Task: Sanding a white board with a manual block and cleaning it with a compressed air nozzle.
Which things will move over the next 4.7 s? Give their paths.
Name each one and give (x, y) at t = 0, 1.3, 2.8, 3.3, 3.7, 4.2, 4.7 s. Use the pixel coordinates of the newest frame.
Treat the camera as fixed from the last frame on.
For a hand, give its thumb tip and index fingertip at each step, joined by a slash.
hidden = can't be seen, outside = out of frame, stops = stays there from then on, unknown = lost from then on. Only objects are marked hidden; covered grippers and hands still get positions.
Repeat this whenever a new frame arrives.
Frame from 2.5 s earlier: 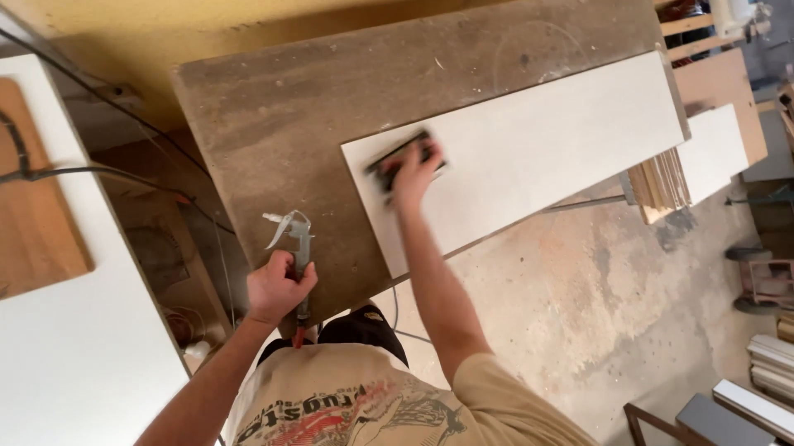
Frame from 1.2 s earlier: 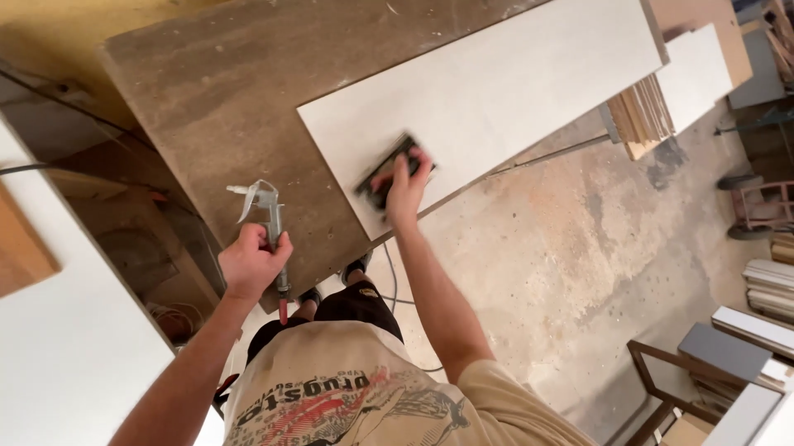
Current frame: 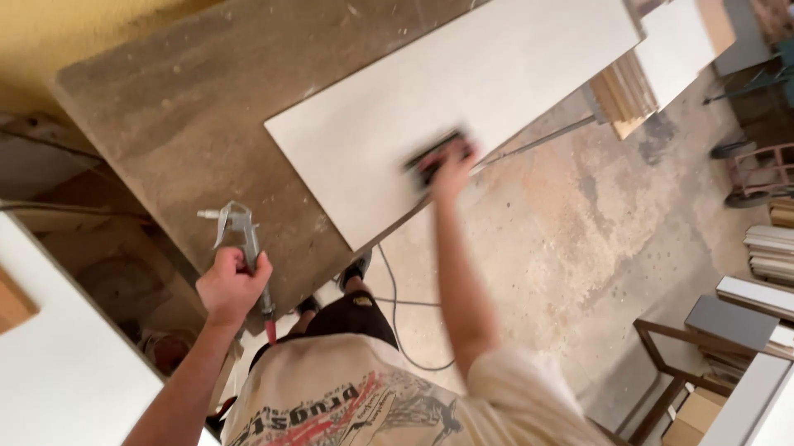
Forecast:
black hand sanding block: (440, 159) (354, 120) (362, 164) (315, 125) (299, 139) (336, 171) (368, 126)
right hand: (452, 143)/(463, 142) (357, 96)/(368, 87) (357, 152)/(351, 139) (307, 113)/(301, 97) (289, 126)/(281, 113) (328, 168)/(319, 152) (363, 109)/(361, 97)

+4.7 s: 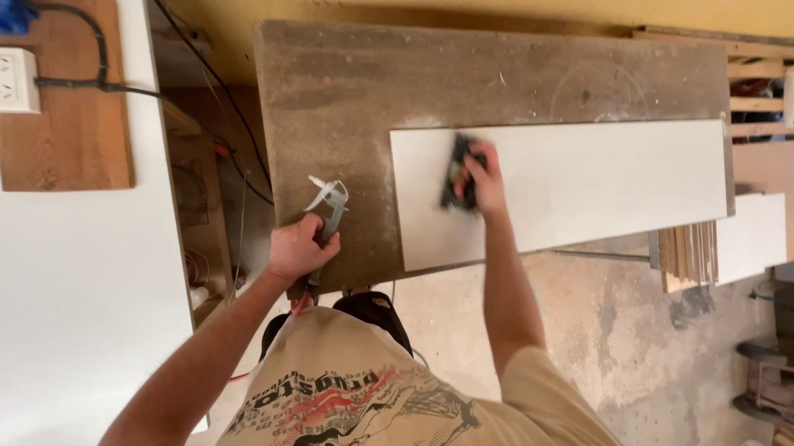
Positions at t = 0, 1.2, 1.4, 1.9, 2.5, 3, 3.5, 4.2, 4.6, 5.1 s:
black hand sanding block: (466, 173) (467, 235) (410, 218) (419, 229) (479, 181) (476, 163) (487, 165) (552, 162) (718, 158) (621, 212)
grey metal air blow gun: (334, 209) (331, 210) (329, 206) (327, 211) (330, 208) (355, 236) (486, 233) (550, 221) (560, 229) (558, 229)
red air hose: (300, 305) (299, 304) (300, 301) (299, 305) (300, 304) hidden hidden (554, 265) (566, 271) (561, 268)
left hand: (337, 235)/(316, 232) (335, 234)/(314, 231) (334, 231)/(315, 228) (333, 236)/(314, 232) (335, 234)/(315, 229) (362, 261)/(344, 262) (493, 263)/(473, 254) (557, 251)/(538, 242) (564, 257)/(551, 248) (563, 258)/(547, 248)
right hand: (469, 158)/(473, 148) (469, 226)/(470, 214) (409, 210)/(412, 193) (413, 222)/(415, 205) (485, 170)/(487, 160) (471, 149)/(479, 138) (482, 152)/(476, 144) (548, 154)/(543, 145) (729, 143)/(735, 141) (617, 203)/(623, 194)

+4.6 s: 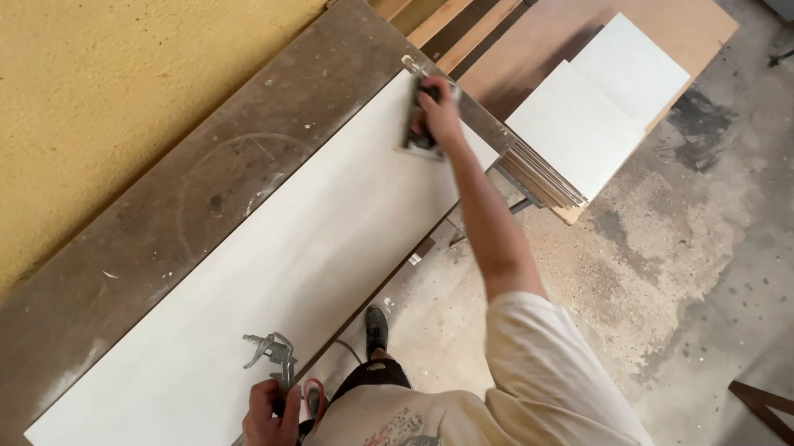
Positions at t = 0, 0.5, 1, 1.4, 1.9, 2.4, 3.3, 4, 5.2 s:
black hand sanding block: (429, 116) (340, 280) (336, 178) (245, 383) (192, 442) (423, 207) (411, 101) (441, 182) (423, 151)
grey metal air blow gun: (280, 357) (272, 364) (219, 437) outside outside (226, 424) (289, 349) (304, 327) (313, 328)
red air hose: (319, 394) (303, 403) outside hidden hidden hidden hidden hidden hidden
left hand: (297, 390)/(281, 387) (287, 398)/(274, 393) outside outside outside outside (298, 384)/(284, 381) (312, 361)/(301, 355) (320, 362)/(308, 360)
right hand: (422, 96)/(425, 89) (328, 277)/(323, 266) (331, 179)/(325, 159) (219, 400)/(213, 387) outside (418, 197)/(424, 190) (404, 78)/(412, 72) (447, 164)/(453, 161) (421, 134)/(427, 130)

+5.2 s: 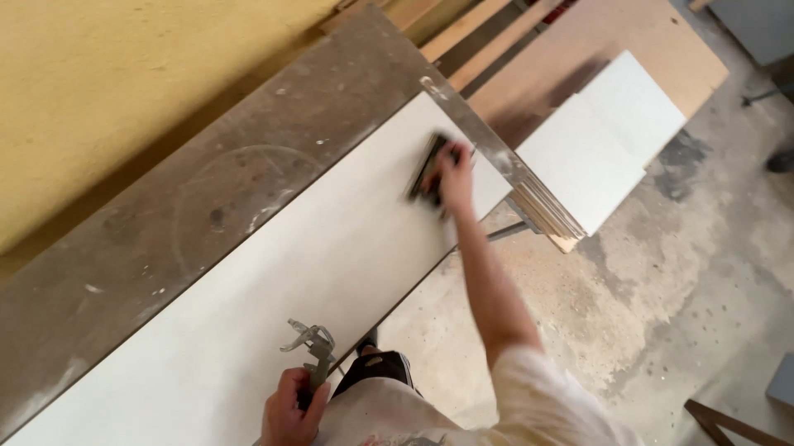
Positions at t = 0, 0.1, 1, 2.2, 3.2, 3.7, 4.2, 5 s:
black hand sanding block: (438, 170) (433, 120) (483, 182) outside outside stops
grey metal air blow gun: (318, 348) (312, 351) (312, 374) outside outside outside outside outside
left hand: (326, 386)/(312, 382) (322, 392)/(307, 385) (317, 418)/(304, 408) outside outside outside outside outside
right hand: (441, 155)/(447, 152) (434, 98)/(441, 93) (489, 165)/(496, 159) outside outside outside outside outside

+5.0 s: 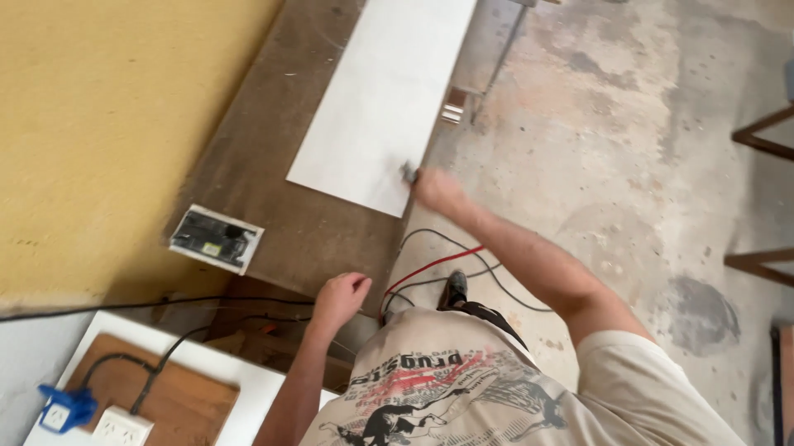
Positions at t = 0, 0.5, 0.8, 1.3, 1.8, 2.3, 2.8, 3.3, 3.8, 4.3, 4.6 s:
grey metal air blow gun: (411, 175) (270, 189) (279, 196) (396, 216) (330, 181) (410, 100) (408, 65) (355, 40) (457, 51) (402, 33) outside
red air hose: (428, 264) (421, 273) (416, 278) (409, 288) (422, 282) (431, 220) (437, 194) (435, 188) (463, 152) (442, 111) (423, 91)
left hand: (370, 281)/(366, 279) (379, 282)/(364, 269) (399, 267)/(395, 253) (461, 287)/(463, 303) (422, 258)/(432, 250) (427, 264)/(423, 259) (417, 253)/(417, 261) (429, 259)/(428, 260) (420, 160)/(423, 160) (433, 112)/(433, 116) (427, 91)/(428, 97)
right hand: (410, 182)/(416, 189) (283, 199)/(290, 198) (298, 211)/(305, 208) (386, 224)/(407, 227) (343, 194)/(346, 188) (409, 112)/(414, 116) (410, 77)/(413, 85) (363, 49)/(364, 53) (458, 64)/(461, 68) (406, 42)/(408, 46) (386, 5)/(388, 12)

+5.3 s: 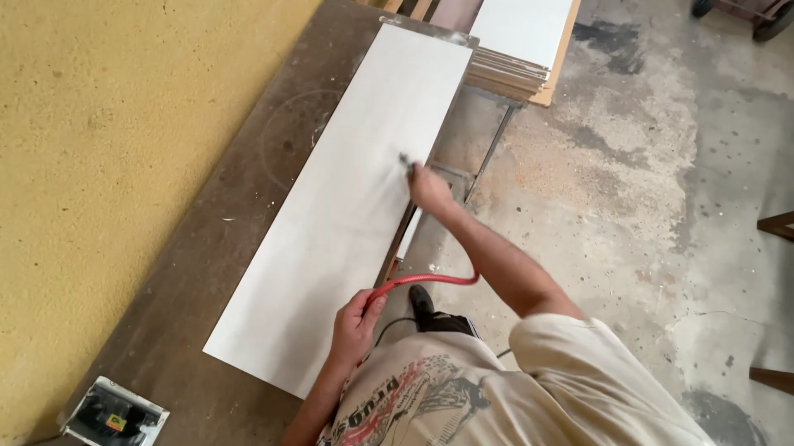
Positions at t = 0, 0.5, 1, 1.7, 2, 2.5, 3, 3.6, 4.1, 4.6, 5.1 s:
grey metal air blow gun: (408, 165) (422, 175) (396, 144) (367, 67) (348, 77) (431, 90) (444, 94) (416, 61) (361, 79) (370, 52) (425, 28)
red air hose: (424, 278) (433, 301) (439, 243) (399, 190) (400, 196) (436, 216) (452, 221) (446, 164) (429, 159) (426, 148) (437, 142)
left hand: (382, 301)/(387, 299) (386, 322)/(392, 321) (396, 264)/(400, 267) (380, 225)/(385, 234) (379, 229)/(384, 235) (391, 261)/(395, 260) (405, 259)/(410, 260) (408, 194)/(414, 195) (393, 184)/(400, 186) (396, 183)/(402, 185) (405, 177)/(409, 181)
right hand: (410, 173)/(412, 179) (419, 197)/(425, 195) (399, 147)/(406, 156) (374, 78)/(372, 84) (355, 81)/(357, 86) (433, 99)/(436, 109) (444, 99)/(442, 104) (417, 67)/(422, 75) (366, 82)/(371, 91) (375, 54)/(377, 63) (428, 36)/(428, 44)

